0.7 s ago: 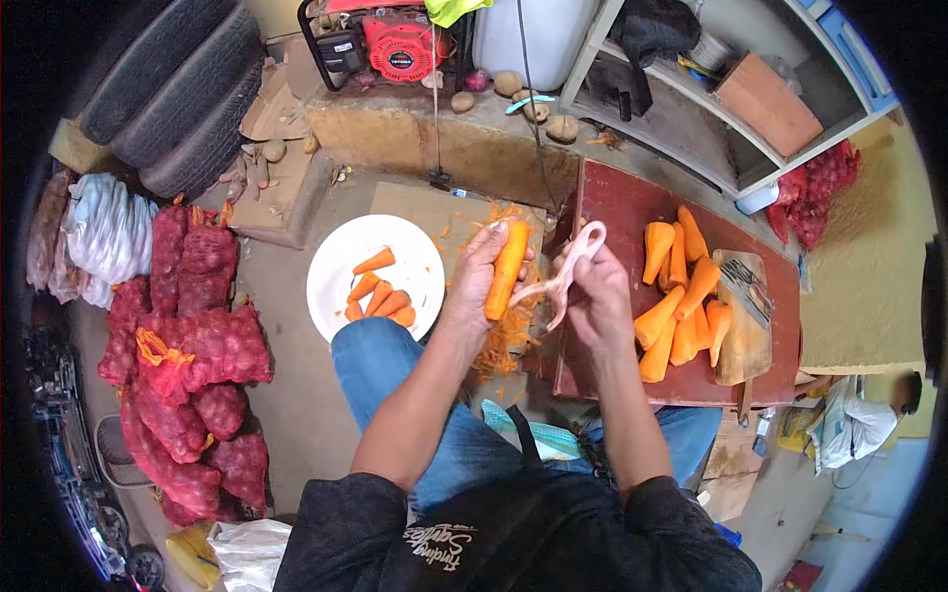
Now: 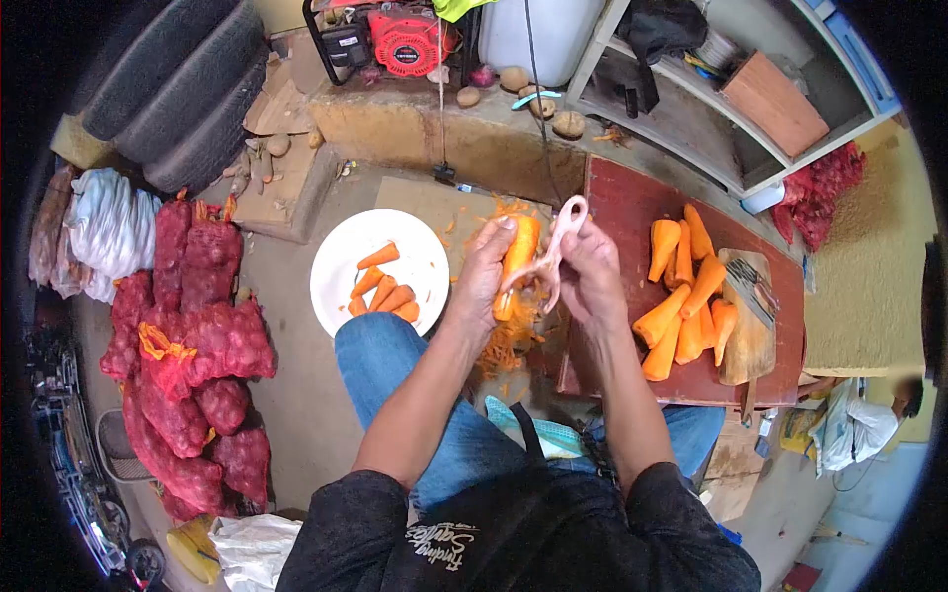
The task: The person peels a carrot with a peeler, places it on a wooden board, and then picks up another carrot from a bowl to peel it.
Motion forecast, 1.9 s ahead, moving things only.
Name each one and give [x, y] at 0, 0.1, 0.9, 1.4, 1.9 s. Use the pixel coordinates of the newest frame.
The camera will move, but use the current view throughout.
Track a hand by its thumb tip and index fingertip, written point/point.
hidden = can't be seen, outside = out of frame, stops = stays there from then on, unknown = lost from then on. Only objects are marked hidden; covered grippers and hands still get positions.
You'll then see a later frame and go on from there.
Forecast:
pink Y-shaped peeler: [552, 253] [568, 225] [555, 274] [584, 200] [561, 282]
right hand: [572, 230]/[558, 221] [584, 210]/[573, 206] [571, 265]/[558, 248] [600, 183]/[594, 183] [577, 274]/[567, 254]

